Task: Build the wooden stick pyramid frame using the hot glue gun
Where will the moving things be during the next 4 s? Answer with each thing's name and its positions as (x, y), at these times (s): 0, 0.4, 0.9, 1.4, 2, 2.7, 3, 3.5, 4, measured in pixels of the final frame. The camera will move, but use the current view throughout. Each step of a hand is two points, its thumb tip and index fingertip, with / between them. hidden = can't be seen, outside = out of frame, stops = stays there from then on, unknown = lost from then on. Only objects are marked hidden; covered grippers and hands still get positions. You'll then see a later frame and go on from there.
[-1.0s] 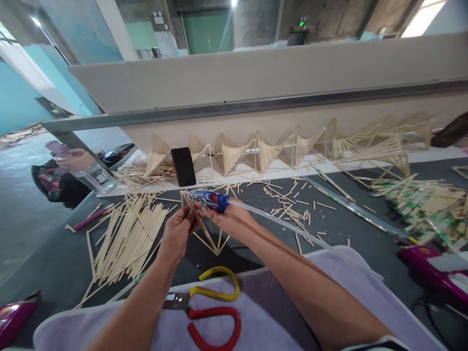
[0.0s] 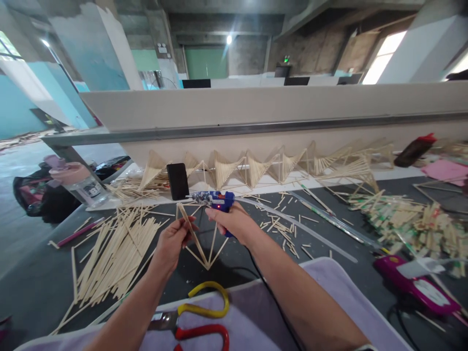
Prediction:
blue hot glue gun: (237, 195) (271, 175) (240, 196) (236, 198) (256, 184) (259, 183) (254, 187) (237, 204) (223, 207)
wooden stick pyramid frame: (203, 235) (212, 230) (216, 243) (217, 244) (218, 243) (217, 223) (218, 223) (213, 227) (212, 228)
left hand: (193, 222)/(195, 220) (200, 211)/(205, 214) (205, 217)/(209, 222) (208, 217)/(203, 224) (208, 216)/(206, 201) (203, 204)/(197, 204) (203, 212)/(197, 210) (205, 229)/(208, 224) (204, 225)/(207, 221)

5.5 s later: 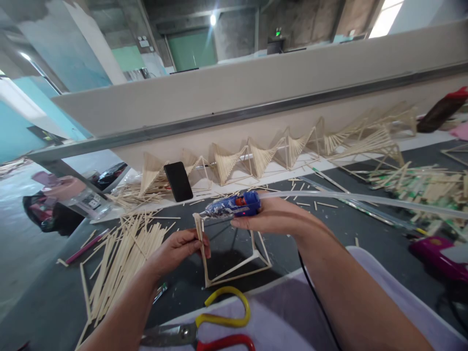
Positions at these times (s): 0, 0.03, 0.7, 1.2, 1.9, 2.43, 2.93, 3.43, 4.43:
blue hot glue gun: (238, 205) (238, 205) (259, 181) (243, 210) (258, 196) (252, 198) stops
wooden stick pyramid frame: (230, 250) (230, 250) (217, 227) (215, 233) (215, 229) stops
left hand: (204, 243)/(209, 246) (204, 243)/(209, 246) (200, 228)/(203, 227) (209, 237)/(211, 235) (221, 262)/(221, 261) (222, 266)/(220, 267) stops
right hand: (235, 222)/(236, 218) (235, 222)/(236, 217) (245, 200)/(249, 201) (237, 229)/(241, 222) (251, 187)/(247, 194) (251, 180)/(242, 199) (233, 255)/(230, 252) (226, 264)/(226, 264) (224, 267)/(226, 266)

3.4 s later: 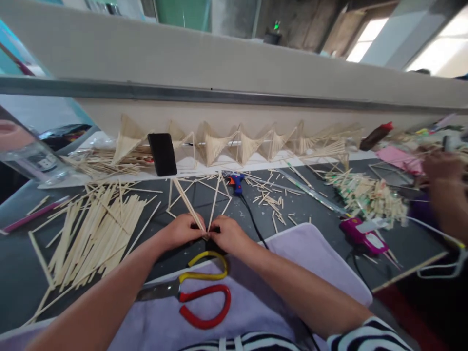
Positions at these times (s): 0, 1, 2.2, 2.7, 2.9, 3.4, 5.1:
wooden stick pyramid frame: (200, 202) (200, 202) (209, 204) (214, 195) (214, 197) (204, 208) (202, 210)
left hand: (207, 233)/(205, 237) (206, 232)/(205, 235) (181, 195)/(186, 197) (180, 210)/(185, 201) (177, 204)/(184, 199) (169, 193)/(167, 203) (178, 191)/(181, 182)
right hand: (208, 235)/(208, 235) (206, 237)/(208, 237) (211, 238)/(210, 237) (212, 232)/(210, 231) (210, 234)/(210, 234) (213, 245)/(214, 242) (212, 249)/(214, 243)

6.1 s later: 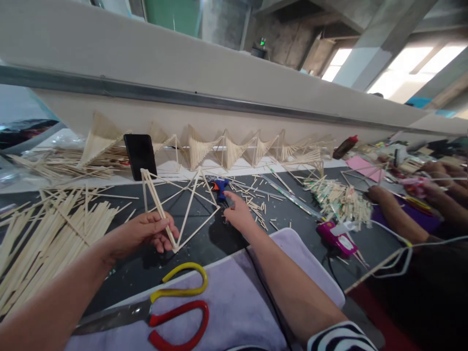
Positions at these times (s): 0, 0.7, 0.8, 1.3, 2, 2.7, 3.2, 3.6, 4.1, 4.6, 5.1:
blue hot glue gun: (220, 187) (220, 187) (220, 187) (220, 187) (219, 183) (246, 169) (238, 181) (222, 173) (229, 188) (227, 187) (223, 184)
wooden stick pyramid frame: (179, 206) (176, 201) (175, 201) (176, 206) (173, 206) (167, 219) stops
left hand: (171, 222)/(173, 229) (168, 218)/(170, 224) (169, 218)/(173, 223) (177, 223)/(180, 231) (177, 221)/(178, 231) (163, 238)/(152, 243) (231, 220)/(229, 198) (228, 185)/(232, 181) (227, 201)/(229, 206) (228, 202)/(230, 207) (226, 200)/(224, 201)
right hand: (224, 211)/(220, 195) (211, 216)/(210, 223) (195, 240)/(191, 235) (205, 213)/(202, 216) (220, 191)/(223, 192) (245, 187)/(246, 180) (238, 204)/(244, 192) (250, 211)/(241, 206) (264, 216)/(246, 234) (256, 209)/(247, 232) (240, 193)/(236, 193)

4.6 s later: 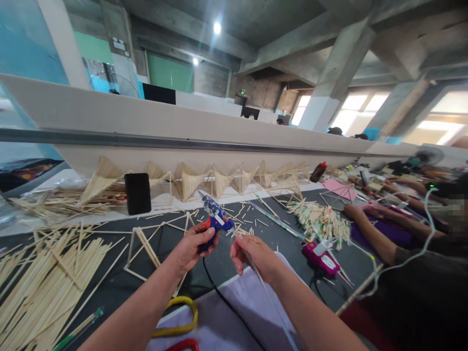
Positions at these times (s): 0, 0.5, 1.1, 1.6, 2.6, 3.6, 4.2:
blue hot glue gun: (216, 216) (213, 213) (212, 213) (220, 221) (238, 189) (238, 191) (223, 199)
wooden stick pyramid frame: (159, 249) (159, 249) (159, 249) (159, 249) (159, 249) (177, 235) (178, 237)
left hand: (216, 229)/(218, 234) (215, 228)/(213, 229) (208, 224)/(216, 225) (215, 230)/(226, 233) (130, 261)/(135, 261) (186, 262)/(184, 265) (147, 231)/(142, 229)
right hand: (238, 234)/(233, 256) (226, 221)/(223, 221) (276, 231)/(273, 221) unknown

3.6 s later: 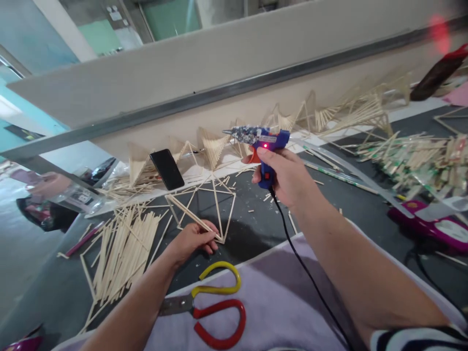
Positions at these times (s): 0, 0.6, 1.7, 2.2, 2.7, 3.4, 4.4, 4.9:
blue hot glue gun: (265, 144) (243, 161) hidden (244, 180) (230, 185) (236, 177) (226, 210) (225, 212)
wooden stick pyramid frame: (205, 207) (204, 209) (196, 214) (205, 209) (205, 211) (208, 212) (212, 234) (212, 235)
left hand: (218, 232)/(217, 233) (169, 208)/(167, 206) (173, 222)/(164, 215) (185, 194)/(181, 191) (187, 199)/(180, 192) (188, 206)/(179, 192) (183, 211)/(181, 194) (186, 213)/(185, 196)
right hand: (260, 148)/(252, 150) (239, 167)/(233, 174) unknown

